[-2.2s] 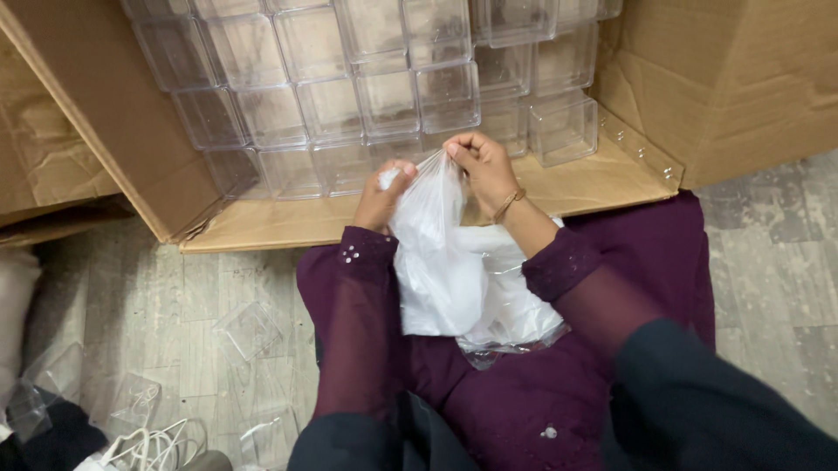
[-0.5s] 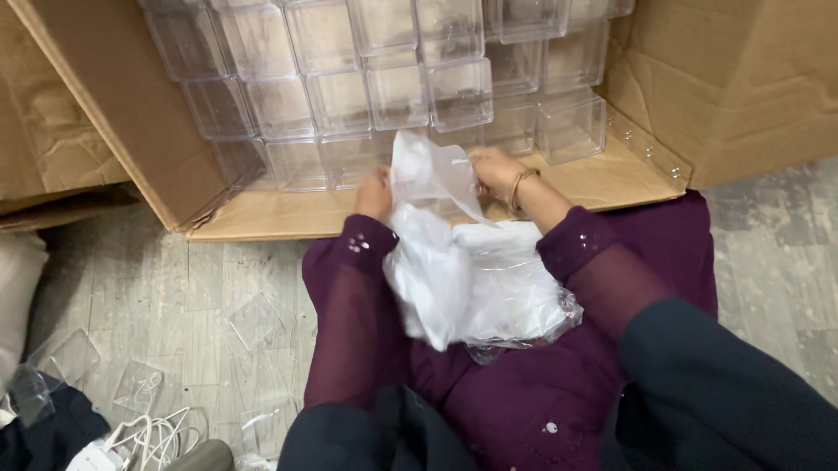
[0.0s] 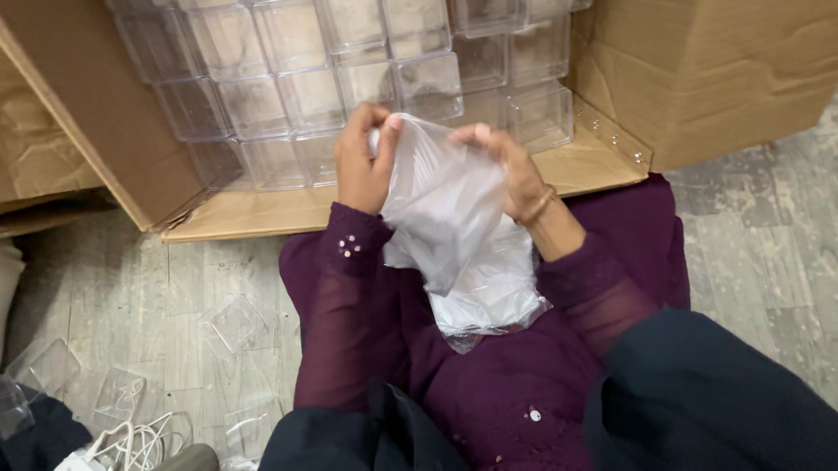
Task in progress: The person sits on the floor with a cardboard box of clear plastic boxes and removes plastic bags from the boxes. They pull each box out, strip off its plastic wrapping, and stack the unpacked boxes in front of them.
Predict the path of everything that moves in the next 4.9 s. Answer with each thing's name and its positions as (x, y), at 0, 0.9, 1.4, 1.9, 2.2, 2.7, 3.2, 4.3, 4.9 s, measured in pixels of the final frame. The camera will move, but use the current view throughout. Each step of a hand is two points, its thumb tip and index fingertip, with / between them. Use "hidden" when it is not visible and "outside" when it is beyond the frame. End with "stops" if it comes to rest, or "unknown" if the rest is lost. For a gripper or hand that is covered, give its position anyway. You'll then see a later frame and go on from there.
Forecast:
bunch of thin white plastic bags: (422, 229) (462, 264) (486, 233) (489, 245) (489, 250) (519, 220) (479, 264) (410, 236) (418, 211)
clear plastic box: (541, 118) (541, 118) (541, 118) (541, 118) (541, 118) (533, 116) (486, 163) (734, 173) hidden
left hand: (398, 121)/(391, 126) (443, 157)/(459, 172) (470, 119)/(490, 138) (481, 149)/(478, 152) (478, 141)/(487, 150) (502, 122)/(496, 117) (450, 155)/(450, 149) (405, 148)/(399, 137) (401, 116)/(392, 117)
right hand: (478, 139)/(455, 140) (780, 161)/(773, 154) (526, 158)/(528, 143) (531, 143)/(522, 133) (554, 132)/(545, 151) (569, 104)/(560, 97) (518, 144)/(511, 149) (754, 194)/(724, 172) (801, 162)/(807, 156)

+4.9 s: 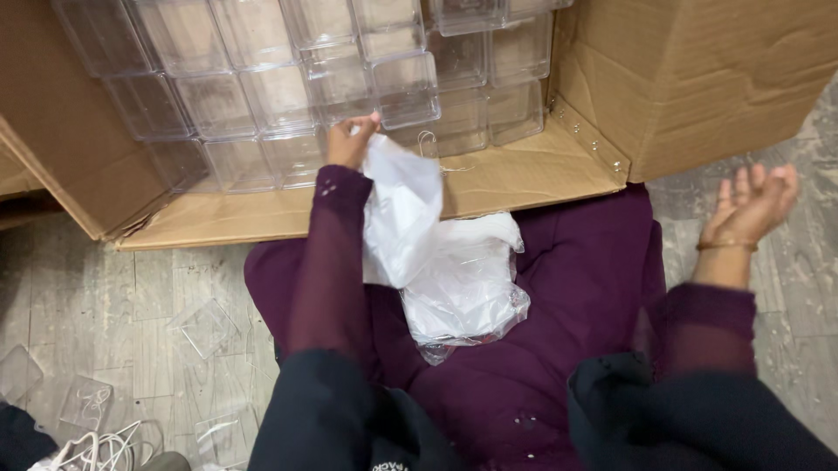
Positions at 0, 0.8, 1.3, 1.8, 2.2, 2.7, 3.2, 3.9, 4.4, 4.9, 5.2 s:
bunch of thin white plastic bags: (399, 209) (418, 220) (398, 193) (398, 218) (354, 290) (380, 256) (404, 252) (399, 256) (402, 271) (401, 275) (399, 259)
clear plastic box: hidden hidden hidden hidden hidden hidden hidden hidden (428, 212) (439, 212) (428, 164)
clear plastic box: (406, 92) (406, 92) (403, 115) (405, 148) stops
left hand: (381, 110)/(372, 111) (378, 154)/(367, 153) (338, 132)/(340, 134) (369, 168)/(358, 145) (374, 182)/(378, 169) (379, 159)/(372, 125) (390, 154)/(379, 152) (357, 160)/(365, 178) (403, 177)/(413, 180) (393, 179)/(397, 190) (386, 155)/(375, 158)
right hand: (783, 168)/(790, 161) (446, 154)/(446, 121) (454, 152)/(445, 120) (467, 135)/(462, 114) (470, 107)/(465, 97) (393, 197)/(388, 187) (437, 159)/(434, 155) (473, 153)/(463, 166) (447, 141)/(461, 166) (469, 149)/(481, 175) (472, 134)/(471, 130)

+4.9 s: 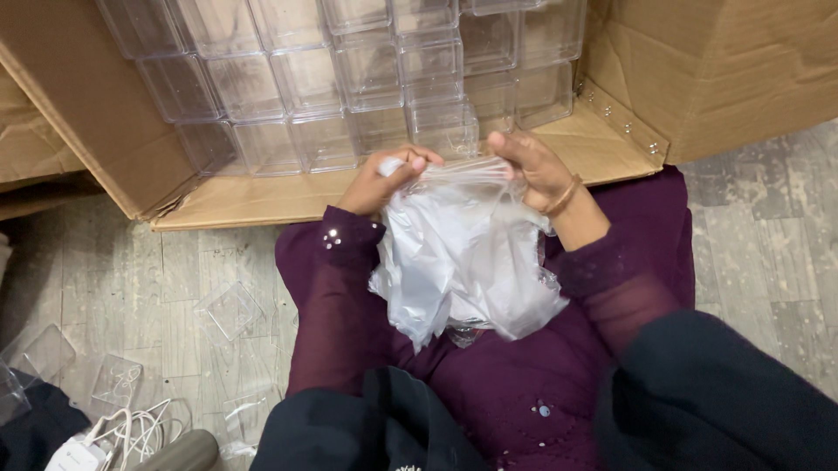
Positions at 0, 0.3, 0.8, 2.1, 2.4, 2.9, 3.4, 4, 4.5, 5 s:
bunch of thin white plastic bags: (426, 259) (422, 244) (421, 233) (424, 211) (438, 215) (455, 226) (455, 243) (435, 221) (439, 251) (470, 251)
clear plastic box: (465, 196) (454, 148) (456, 118) (783, 148) hidden hidden hidden hidden hidden hidden
clear plastic box: (443, 128) (443, 128) (443, 128) (443, 128) (443, 128) (443, 128) (443, 128) (447, 113) (455, 143) (656, 136)
left hand: (419, 162)/(423, 174) (411, 139)/(399, 142) (399, 126)/(407, 126) (401, 136)/(404, 122) (419, 133)/(424, 125) (438, 139)/(430, 140) (416, 142)/(428, 150) (416, 124)/(416, 113) (419, 143)/(408, 140) (514, 135)/(508, 124)
right hand: (498, 132)/(509, 159) (500, 117)/(499, 113) (476, 117)/(474, 111) (831, 144)/(809, 138) (672, 161)/(673, 155) (487, 131)/(486, 130) (497, 132)/(497, 157) (486, 112)/(479, 107) (498, 137)/(488, 125) (646, 182)/(627, 171)

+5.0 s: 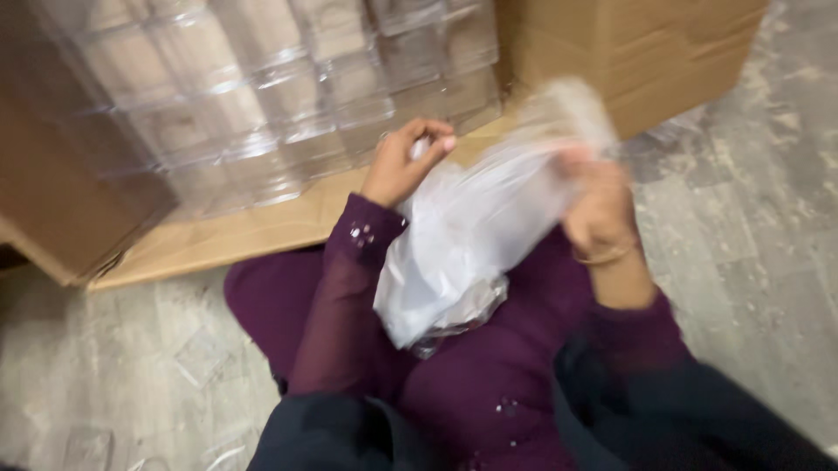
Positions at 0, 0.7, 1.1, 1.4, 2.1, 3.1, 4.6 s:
bunch of thin white plastic bags: (426, 262) (406, 286) (420, 259) (425, 265) (386, 240) (402, 241) (430, 285)
clear plastic box: hidden (356, 98) (356, 98) (356, 98) (356, 98) (405, 133) (672, 203)
left hand: (449, 143)/(443, 133) (385, 183)/(394, 184) (380, 148)/(397, 160) (394, 163)/(400, 157) (342, 132)/(345, 150) (361, 116)/(360, 104) (434, 168)/(432, 168)
right hand: (582, 171)/(564, 162) (716, 62)/(690, 43) (641, 111)/(639, 102) (420, 172)/(420, 160) (445, 105)/(443, 114) (439, 116)/(413, 99) (719, 206)/(721, 209)

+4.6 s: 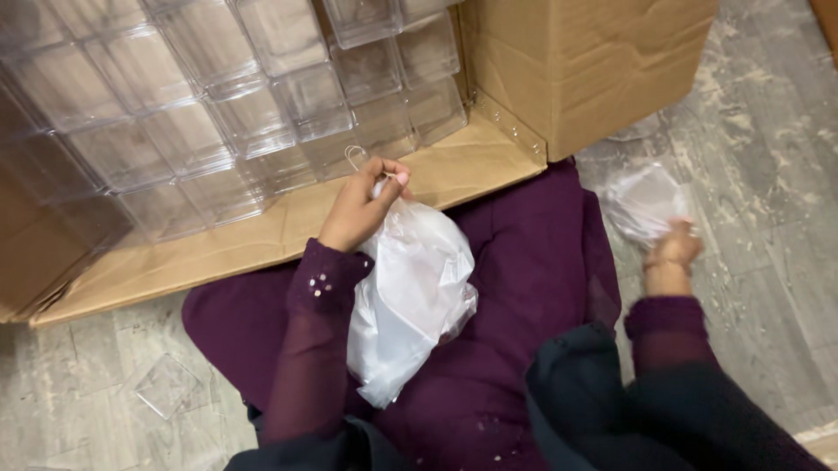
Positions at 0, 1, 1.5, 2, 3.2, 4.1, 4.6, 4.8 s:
bunch of thin white plastic bags: (406, 298) (398, 275) (414, 278) (398, 272) (378, 278) (336, 262) (364, 275) (378, 270)
clear plastic box: (242, 124) (242, 124) (242, 124) (242, 124) (392, 201) (657, 137) hidden hidden
left hand: (404, 178)/(403, 177) (359, 166)/(376, 168) (375, 182)/(366, 181) (325, 173)/(341, 182) (361, 144)/(360, 136) (264, 152)/(292, 151) (314, 158)/(326, 151) (328, 171)/(327, 168)
right hand: (689, 205)/(691, 207) (552, 137)/(553, 122) (413, 179)/(402, 175) (416, 143)/(412, 164) (430, 178)/(391, 182) (694, 125)/(688, 115) (351, 180)/(348, 166) (363, 167)/(363, 169)

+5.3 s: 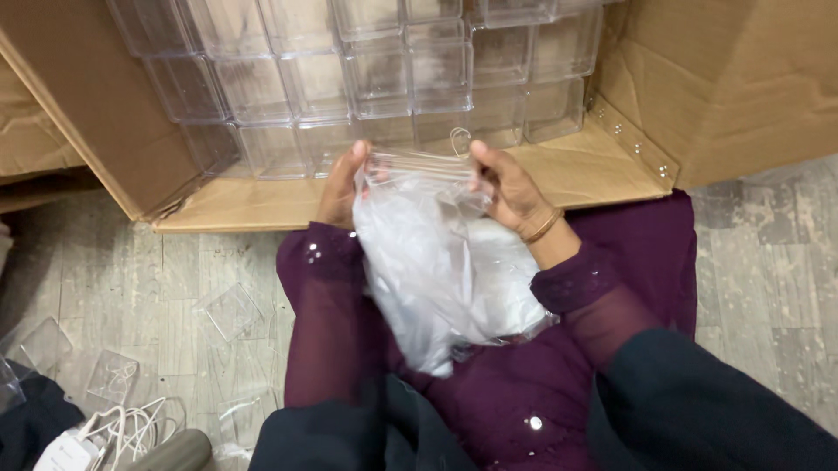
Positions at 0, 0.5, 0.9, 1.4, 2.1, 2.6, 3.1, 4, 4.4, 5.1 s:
bunch of thin white plastic bags: (419, 268) (417, 203) (436, 243) (424, 279) (417, 278) (450, 273) (462, 272) (397, 200) (440, 240) (459, 286)
clear plastic box: (440, 79) (441, 62) (478, 138) (474, 196) (765, 184) (771, 201) (771, 201) (771, 201) (771, 201) hidden
clear plastic box: (380, 81) (380, 81) (380, 81) (380, 81) (380, 81) (380, 81) (380, 81) (382, 79) (468, 145) (759, 224)
left hand: (371, 150)/(380, 163) (407, 79)/(411, 51) (435, 116)/(442, 109) (462, 119)/(453, 118) (439, 152)/(444, 150) (457, 139)/(477, 147) (457, 164)/(462, 169) (358, 86)/(355, 66) (423, 112)/(428, 101) (512, 166)/(512, 162)
right hand: (481, 140)/(477, 166) (487, 66)/(469, 42) (503, 138)/(491, 103) (486, 226)/(452, 211) (798, 196)/(796, 199) (548, 186)/(546, 159) (500, 163)/(494, 165) (434, 80)/(418, 60) (506, 116)/(492, 92) (764, 237)/(742, 221)

